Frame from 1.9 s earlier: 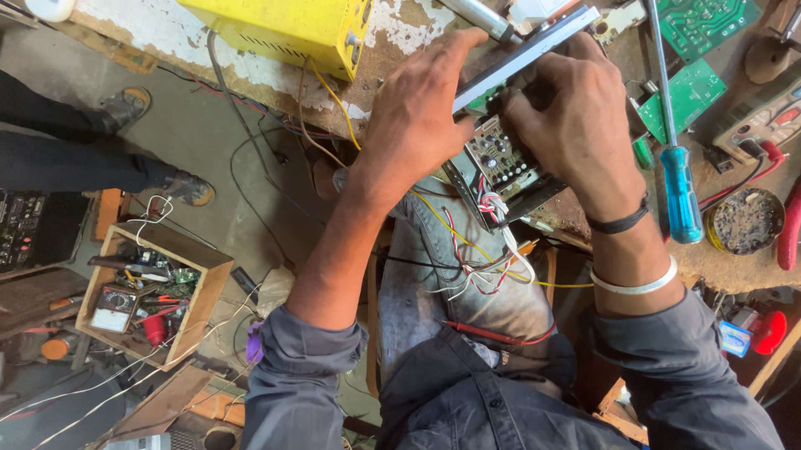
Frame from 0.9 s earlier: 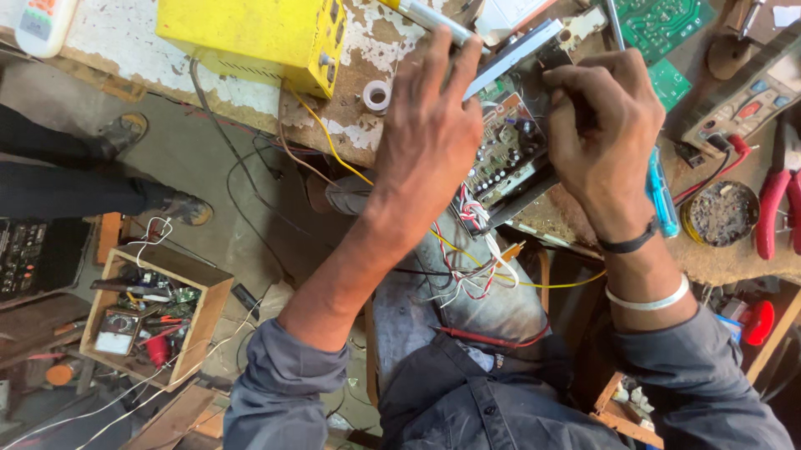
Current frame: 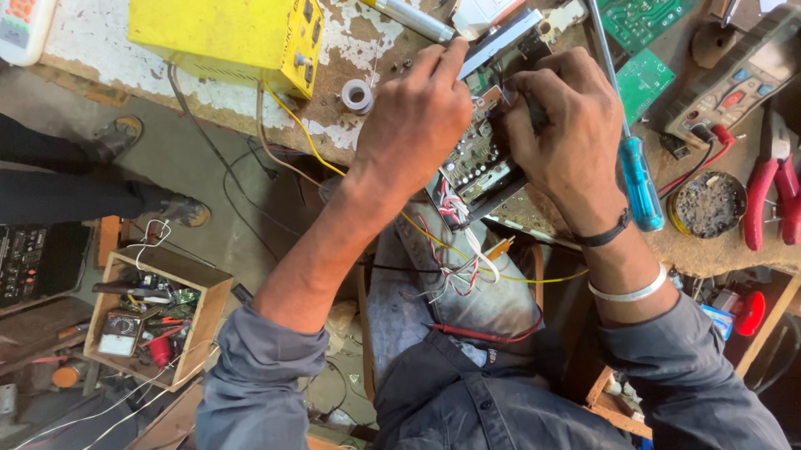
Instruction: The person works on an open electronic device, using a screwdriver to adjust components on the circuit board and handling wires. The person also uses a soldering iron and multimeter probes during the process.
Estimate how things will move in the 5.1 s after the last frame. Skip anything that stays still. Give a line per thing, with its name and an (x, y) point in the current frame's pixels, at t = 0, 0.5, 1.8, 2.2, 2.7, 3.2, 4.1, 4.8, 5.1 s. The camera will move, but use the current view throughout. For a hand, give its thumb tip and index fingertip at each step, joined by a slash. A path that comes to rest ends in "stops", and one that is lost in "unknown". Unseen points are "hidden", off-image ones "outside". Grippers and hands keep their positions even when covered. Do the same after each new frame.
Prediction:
open black metal electronic device with circuit board and wires: (498, 131) (496, 132) (467, 148) (466, 150) (463, 152) (487, 145) (502, 132) stops
left hand: (444, 95)/(441, 97) (445, 96)/(445, 99) (400, 120)/(393, 98) (401, 118)/(393, 95) (402, 119)/(395, 98) (432, 111)/(430, 115) (441, 101)/(437, 97) (448, 101)/(444, 93) (446, 105)/(439, 100)
right hand: (519, 105)/(520, 88) (522, 104)/(518, 88) (457, 123)/(458, 101) (464, 121)/(462, 95) (469, 123)/(472, 106) (478, 116)/(481, 98) (534, 74)/(536, 74) (569, 53)/(575, 54) (559, 48)/(562, 40)

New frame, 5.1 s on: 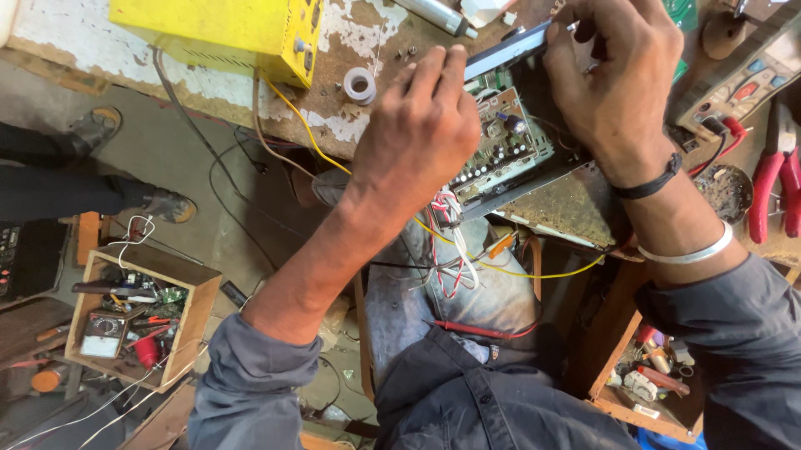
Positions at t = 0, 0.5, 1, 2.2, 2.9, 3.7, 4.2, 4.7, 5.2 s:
open black metal electronic device with circuit board and wires: (508, 132) (511, 132) (511, 134) (515, 136) (510, 140) (499, 145) (483, 142) (485, 141) (490, 140)
left hand: (453, 100)/(445, 95) (450, 106)/(442, 109) (475, 84)/(471, 77) (476, 91)/(473, 90) (472, 93)/(469, 93) (440, 115)/(443, 54) (417, 112)/(414, 71) (431, 102)/(416, 94) (436, 103)/(421, 94)
right hand: (573, 40)/(576, 31) (572, 38)/(577, 30) (571, 42)/(573, 31) (565, 42)/(572, 35) (531, 82)/(537, 65) (508, 98)/(514, 90) (503, 100)/(503, 98) (506, 103)/(504, 87) (509, 106)/(501, 81)

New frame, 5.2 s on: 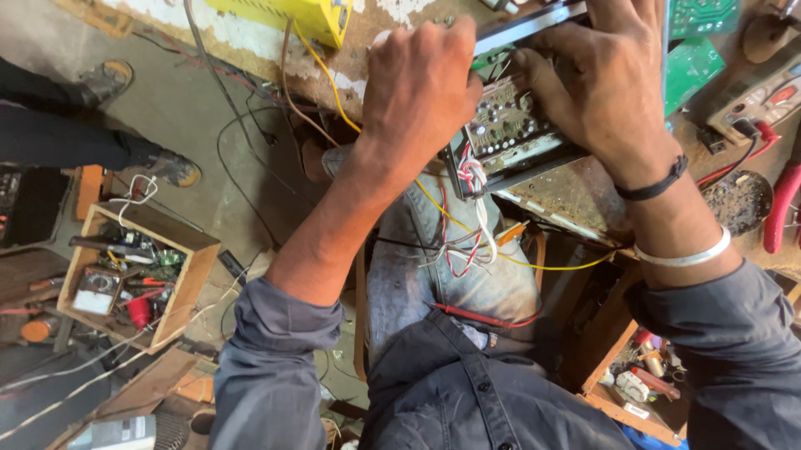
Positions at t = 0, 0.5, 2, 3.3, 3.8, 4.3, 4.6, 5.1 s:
open black metal electronic device with circuit board and wires: (521, 110) (538, 102) (530, 105) (534, 105) (532, 110) (521, 115) stops
long screwdriver with blue handle: (665, 75) (665, 75) (665, 75) (665, 75) (665, 75) (665, 75) (665, 75) (651, 57)
left hand: (471, 70)/(458, 58) (476, 67)/(463, 55) (463, 58)/(468, 53) (494, 56)/(490, 49) (485, 49)/(485, 46) outside (409, 16)/(425, 21) (449, 2)/(447, 14)
right hand: (544, 76)/(540, 49) (558, 87)/(550, 51) (562, 97)/(561, 59) (558, 113)/(562, 59) (555, 118)/(555, 65) (645, 99)/(643, 68) (664, 180)/(685, 160) (629, 193)/(672, 166)

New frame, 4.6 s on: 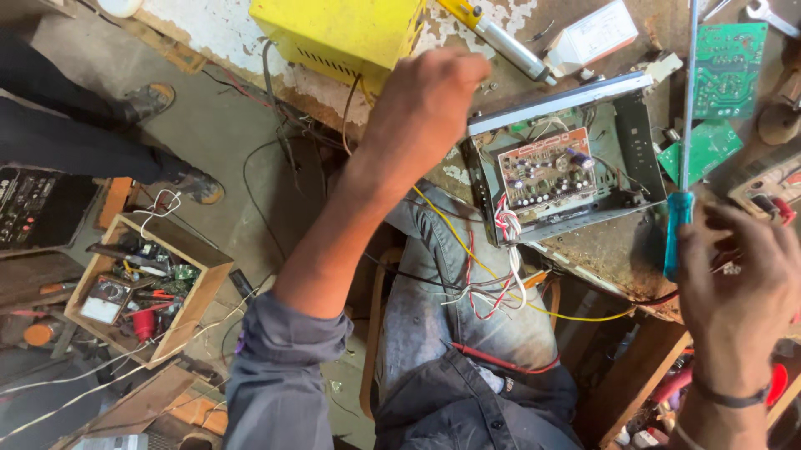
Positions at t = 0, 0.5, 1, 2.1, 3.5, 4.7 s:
long screwdriver with blue handle: (687, 135) (679, 128) (764, 178) (623, 304) (586, 290) (605, 285)
small metal screw: hidden hidden (428, 86) (493, 189) (537, 168) (514, 139)
left hand: (460, 74)/(473, 79) (489, 60)/(485, 70) (416, 96)/(425, 77) (476, 193)/(492, 178) (516, 160)/(544, 156) (489, 106)/(486, 113)
right hand: (688, 231)/(708, 214) (653, 241)/(695, 219) (750, 288)/(742, 282) (700, 408)/(705, 377) (624, 388)/(618, 370) (652, 374)/(643, 365)

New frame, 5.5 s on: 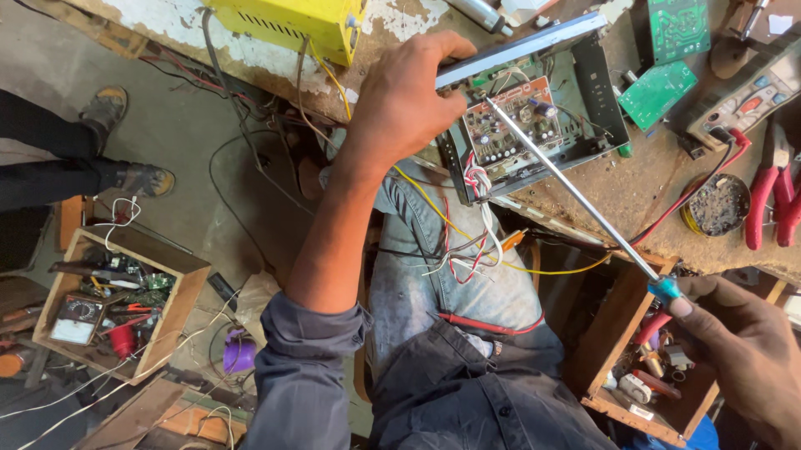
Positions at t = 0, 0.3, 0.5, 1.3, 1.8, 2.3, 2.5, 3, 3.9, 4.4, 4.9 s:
long screwdriver with blue handle: (608, 229) (608, 222) (610, 219) (612, 217) (611, 217) (608, 220) (598, 232) (606, 243) (592, 249) (585, 258) (584, 257)
small metal screw: (488, 100) (483, 99) (482, 97) (480, 97) (479, 95) (474, 93) (477, 91) hidden hidden hidden hidden
left hand: (455, 90)/(465, 49) (441, 89)/(456, 51) (441, 86)/(454, 50) (441, 88)/(454, 53) (444, 89)/(453, 54) (456, 88)/(454, 61) (451, 78)/(454, 69) (454, 60)/(453, 65) (453, 70)/(454, 71) (455, 72)/(455, 69) (461, 55)/(462, 59)
right hand: (677, 309)/(672, 304) (684, 301)/(677, 294) (684, 301)/(679, 293) (685, 293)/(677, 291) (684, 295)/(680, 290) (685, 299)/(680, 297) (678, 312)/(663, 322) (666, 315)/(648, 314) (654, 331)/(639, 332) (646, 326)/(628, 336) (631, 330)/(616, 328)

